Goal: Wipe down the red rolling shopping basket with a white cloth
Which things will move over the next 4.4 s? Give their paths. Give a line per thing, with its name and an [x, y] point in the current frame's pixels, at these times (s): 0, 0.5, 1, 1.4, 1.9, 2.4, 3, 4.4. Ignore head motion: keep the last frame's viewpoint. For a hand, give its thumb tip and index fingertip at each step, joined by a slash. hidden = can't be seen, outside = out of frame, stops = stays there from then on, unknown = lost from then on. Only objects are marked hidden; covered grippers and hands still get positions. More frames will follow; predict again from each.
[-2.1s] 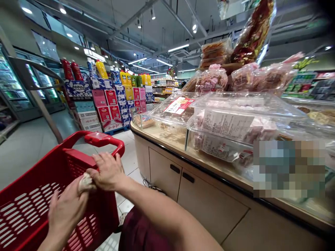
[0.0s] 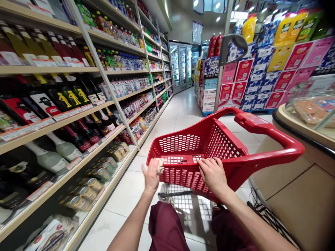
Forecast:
white cloth: [160, 166] [185, 162] [169, 162] [174, 161] [172, 160] [188, 161] [193, 159] [198, 161]
left hand: [159, 169]/[161, 160] [175, 165]/[178, 157] [172, 164]/[173, 156] [177, 164]/[178, 156] [175, 162]/[176, 154] [183, 162]/[185, 154] [189, 161]/[191, 154] [187, 169]/[184, 157]
right hand: [200, 166]/[197, 161] [208, 166]/[203, 159] [213, 167]/[206, 160] [216, 168]/[207, 157] [219, 168]/[212, 157] [218, 167]/[210, 158] [220, 167]/[210, 156] [198, 164]/[195, 159]

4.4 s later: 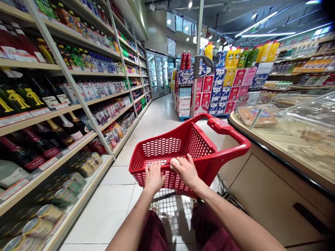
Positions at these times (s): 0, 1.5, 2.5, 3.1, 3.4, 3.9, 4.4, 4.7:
white cloth: [174, 164] [232, 141] [208, 147] [217, 141] [200, 149] [221, 142] [210, 145] [225, 140]
left hand: [165, 173]/[162, 162] [165, 166]/[162, 160] [165, 166]/[164, 163] [164, 167]/[163, 161] [164, 168]/[163, 162] [170, 170]/[168, 161] [178, 173]/[173, 161] [178, 174]/[173, 161]
right hand: [174, 167]/[172, 163] [225, 151]/[223, 147] [214, 152]/[208, 146] [213, 149]/[208, 141] [206, 155]/[198, 150] [216, 150]/[210, 144] [215, 151]/[209, 145] [221, 149]/[215, 142]

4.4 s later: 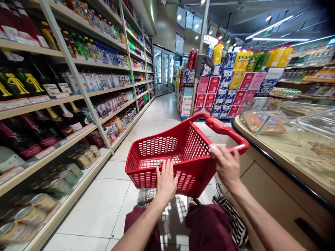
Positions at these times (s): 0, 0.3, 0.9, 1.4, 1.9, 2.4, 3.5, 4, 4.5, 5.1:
white cloth: [214, 148] [230, 144] [198, 154] [229, 143] [208, 149] [193, 156] [186, 158] [186, 157] [195, 154] [168, 164]
left hand: [177, 175]/[173, 161] [177, 176]/[173, 161] [175, 178]/[174, 163] [175, 178]/[174, 163] [176, 178]/[174, 163] [172, 179]/[170, 164] [173, 179]/[170, 164] [166, 179]/[164, 164] [162, 180]/[159, 165] [162, 180]/[159, 165]
right hand: [218, 155]/[212, 148] [224, 154]/[219, 146] [211, 160]/[202, 153] [224, 154]/[217, 145] [212, 159]/[205, 152] [206, 162]/[196, 155] [196, 163]/[188, 156] [193, 164]/[185, 157] [194, 162]/[187, 155] [174, 170]/[167, 164]

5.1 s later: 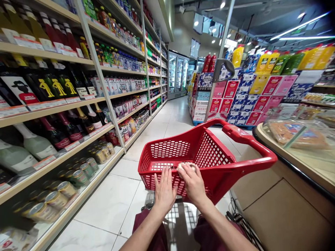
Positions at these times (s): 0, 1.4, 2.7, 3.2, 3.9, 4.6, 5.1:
white cloth: [182, 168] [170, 175] [162, 169] [170, 169] [172, 170] [167, 166] [194, 168]
left hand: [175, 184]/[172, 168] [161, 178]/[167, 168] [155, 177]/[159, 167] [161, 176]/[166, 167] [163, 175]/[169, 166] [167, 174]/[172, 163] [184, 173]/[190, 165]
right hand: [188, 175]/[181, 168] [196, 177]/[193, 172] [197, 175]/[193, 170] [203, 173]/[199, 168] [204, 171]/[198, 165] [222, 168]/[217, 160] [223, 171]/[218, 162]

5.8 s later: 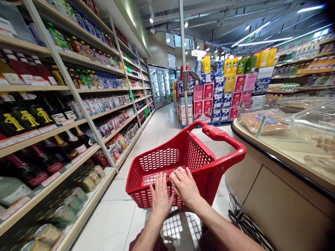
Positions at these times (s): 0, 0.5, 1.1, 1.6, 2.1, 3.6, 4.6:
red rolling shopping basket: [176, 169] [175, 171] [175, 170] [174, 170] [174, 170] [178, 171] [178, 163]
white cloth: [175, 174] [182, 172] [223, 151] [219, 156] [207, 158] [170, 178] [160, 185]
left hand: [170, 191]/[165, 176] [169, 192]/[165, 178] [169, 193]/[166, 177] [169, 192]/[166, 177] [168, 193]/[165, 177] [159, 198]/[154, 182] [158, 209]/[155, 190]
right hand: [171, 184]/[169, 177] [189, 173]/[184, 168] [220, 158]/[216, 150] [217, 160]/[215, 152] [214, 164]/[210, 156] [178, 182]/[172, 176] [169, 189]/[161, 181]

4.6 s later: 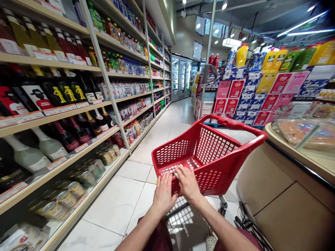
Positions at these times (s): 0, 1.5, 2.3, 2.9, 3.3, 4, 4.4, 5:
red rolling shopping basket: [198, 155] [208, 154] [205, 154] [205, 154] [206, 153] stops
white cloth: [176, 171] [215, 177] [233, 181] [197, 177] [195, 176] [225, 187] [230, 183] [229, 187]
left hand: [171, 192]/[170, 174] [190, 191]/[194, 175] [192, 194]/[194, 176] [188, 193]/[191, 173] [186, 191]/[191, 173] [194, 190]/[199, 175] [191, 191]/[196, 174] [191, 193]/[197, 175]
right hand: [185, 176]/[178, 168] [216, 182]/[212, 176] [227, 185]/[222, 175] [206, 188]/[200, 176] [196, 191]/[190, 181] [221, 198]/[215, 190] [229, 196]/[223, 190] [231, 196]/[226, 187]

